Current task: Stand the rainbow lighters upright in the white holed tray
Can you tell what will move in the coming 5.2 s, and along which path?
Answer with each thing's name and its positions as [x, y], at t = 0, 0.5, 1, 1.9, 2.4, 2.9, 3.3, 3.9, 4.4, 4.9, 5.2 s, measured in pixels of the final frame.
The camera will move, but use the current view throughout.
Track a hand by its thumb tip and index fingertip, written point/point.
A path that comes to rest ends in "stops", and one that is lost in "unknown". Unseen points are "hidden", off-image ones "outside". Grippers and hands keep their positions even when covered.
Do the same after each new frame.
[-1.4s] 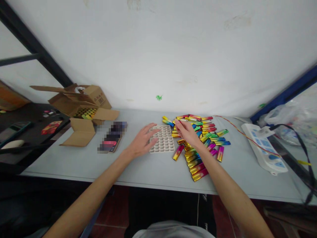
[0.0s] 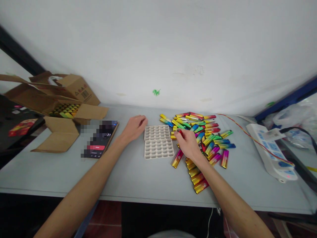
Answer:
red and gold lighter: [181, 134] [173, 131] [151, 121] [147, 123] stops
red and gold lighter: hidden hidden hidden hidden hidden [185, 114] [181, 110] [176, 119] [175, 128] [173, 127] [162, 127]
left hand: [147, 120]/[147, 126] [147, 125]/[146, 127] [143, 117]/[146, 124] [141, 113]/[145, 124] [142, 114]/[145, 126] [143, 125]/[144, 130] [147, 134]/[144, 131] stops
right hand: [175, 131]/[182, 139] [168, 132]/[169, 135] [148, 120]/[154, 126] [145, 125]/[148, 126] [167, 115]/[165, 114] [183, 117]/[181, 116] [181, 113]/[180, 112] [172, 116]/[173, 124] [171, 126]/[177, 136] [166, 125]/[171, 132] [157, 129]/[160, 131]

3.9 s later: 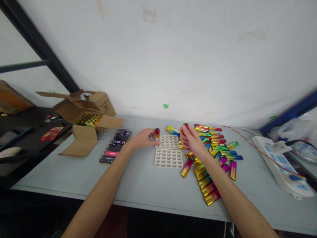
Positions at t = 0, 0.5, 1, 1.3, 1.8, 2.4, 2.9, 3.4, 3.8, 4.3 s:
red and gold lighter: [186, 129] [185, 138] [183, 136] [173, 136] [163, 133] stops
left hand: [161, 144]/[156, 138] [161, 144]/[156, 138] [161, 144]/[156, 138] [160, 142]/[157, 139] [160, 143]/[157, 139] [160, 143]/[158, 139] [162, 140]/[160, 131] [166, 133]/[165, 131] [166, 135]/[163, 129] [164, 138]/[161, 133]
right hand: [182, 126]/[182, 134] [180, 135]/[186, 145] [176, 134]/[181, 141] [169, 137]/[171, 140] [162, 133]/[164, 134] [168, 133]/[171, 134] [173, 153]/[181, 154] [172, 160]/[180, 160] [190, 137]/[186, 135] [212, 123]/[210, 123]

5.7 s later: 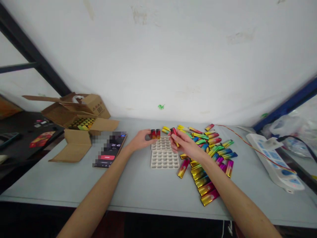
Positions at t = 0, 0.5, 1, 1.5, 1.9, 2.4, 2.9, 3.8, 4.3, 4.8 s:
red and gold lighter: [175, 137] [180, 142] [179, 142] [175, 134] [164, 133] stops
red and gold lighter: [196, 130] [196, 130] [196, 130] [196, 130] [196, 130] [196, 130] [200, 129] [194, 124] [182, 133] [180, 143]
right hand: [172, 136]/[170, 140] [172, 139]/[180, 149] [171, 139]/[179, 149] [169, 134]/[174, 139] [163, 134]/[167, 138] [166, 135]/[167, 133] [200, 127]/[197, 125] [193, 125]/[194, 123] [180, 129]/[178, 131] [179, 132]/[180, 150]

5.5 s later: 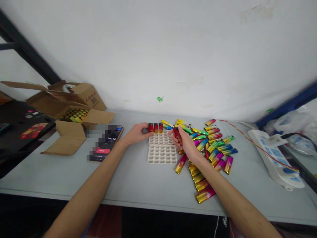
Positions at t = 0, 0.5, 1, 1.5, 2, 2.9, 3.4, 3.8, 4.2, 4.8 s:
red and gold lighter: [177, 134] [168, 124] [167, 127] stops
red and gold lighter: [211, 122] [211, 122] [211, 122] [211, 122] [210, 122] [186, 119] [178, 136] [176, 138] [175, 129] [170, 129]
right hand: [177, 125]/[172, 137] [167, 123]/[169, 122] [166, 127]/[167, 124] [166, 130]/[165, 122] [210, 116]/[216, 115] [181, 117]/[180, 122] [171, 134]/[179, 143] [169, 137]/[176, 144] [170, 130]/[173, 135] [170, 128]/[175, 132]

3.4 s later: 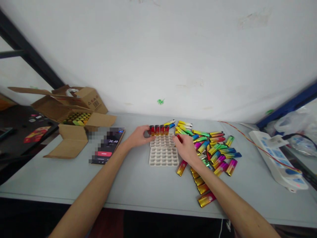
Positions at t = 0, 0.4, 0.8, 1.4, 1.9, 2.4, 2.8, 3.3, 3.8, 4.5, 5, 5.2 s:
red and gold lighter: [179, 138] [178, 140] [176, 132] [171, 131] stops
red and gold lighter: [216, 134] [216, 134] [216, 134] [216, 134] [216, 134] [218, 134] [217, 132] [215, 127] [181, 125] [176, 142] [177, 139] [178, 139]
left hand: [156, 137]/[153, 135] [156, 136]/[153, 136] [156, 137]/[155, 134] [156, 137]/[153, 136] [156, 136]/[152, 136] [156, 135]/[154, 134] [156, 136]/[153, 134] [156, 137]/[152, 136] [154, 137]/[152, 136] [150, 136]/[151, 137] [144, 124]/[138, 116] [144, 124]/[136, 114]
right hand: [173, 136]/[180, 144] [171, 139]/[178, 146] [172, 132]/[175, 137] [172, 130]/[176, 134] [182, 130]/[182, 126] [211, 133]/[223, 132] [211, 133]/[217, 135] [215, 129]/[217, 129] [185, 119]/[182, 122] [173, 131]/[177, 148] [175, 129]/[177, 145] [176, 128]/[178, 144]

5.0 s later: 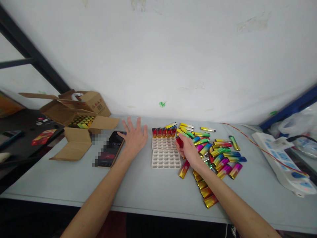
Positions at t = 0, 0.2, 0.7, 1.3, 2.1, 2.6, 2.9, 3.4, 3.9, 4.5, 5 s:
red and gold lighter: [179, 141] [180, 142] [180, 142] [181, 142] [183, 131] [155, 135] [155, 134] [154, 136] [154, 136] hidden hidden
red and gold lighter: [222, 141] [222, 141] [222, 141] [222, 141] [222, 141] [222, 141] [222, 141] [222, 141] [224, 141] [179, 134] [163, 133]
left hand: [146, 126]/[140, 118] [146, 127]/[138, 117] [146, 125]/[145, 120] [148, 128]/[150, 127] [152, 130]/[155, 133] [153, 128]/[154, 132] [153, 129]/[155, 132] [153, 129]/[154, 132] [153, 130]/[154, 132] [153, 129]/[155, 130] [166, 135]/[168, 136]
right hand: [177, 131]/[179, 148] [178, 131]/[180, 147] [178, 131]/[178, 147] [177, 132]/[180, 148] [184, 128]/[180, 128] [157, 137]/[156, 135] [156, 137]/[155, 136] [176, 134]/[175, 138] [223, 145]/[224, 143] [186, 134]/[187, 131] [179, 128]/[175, 126]

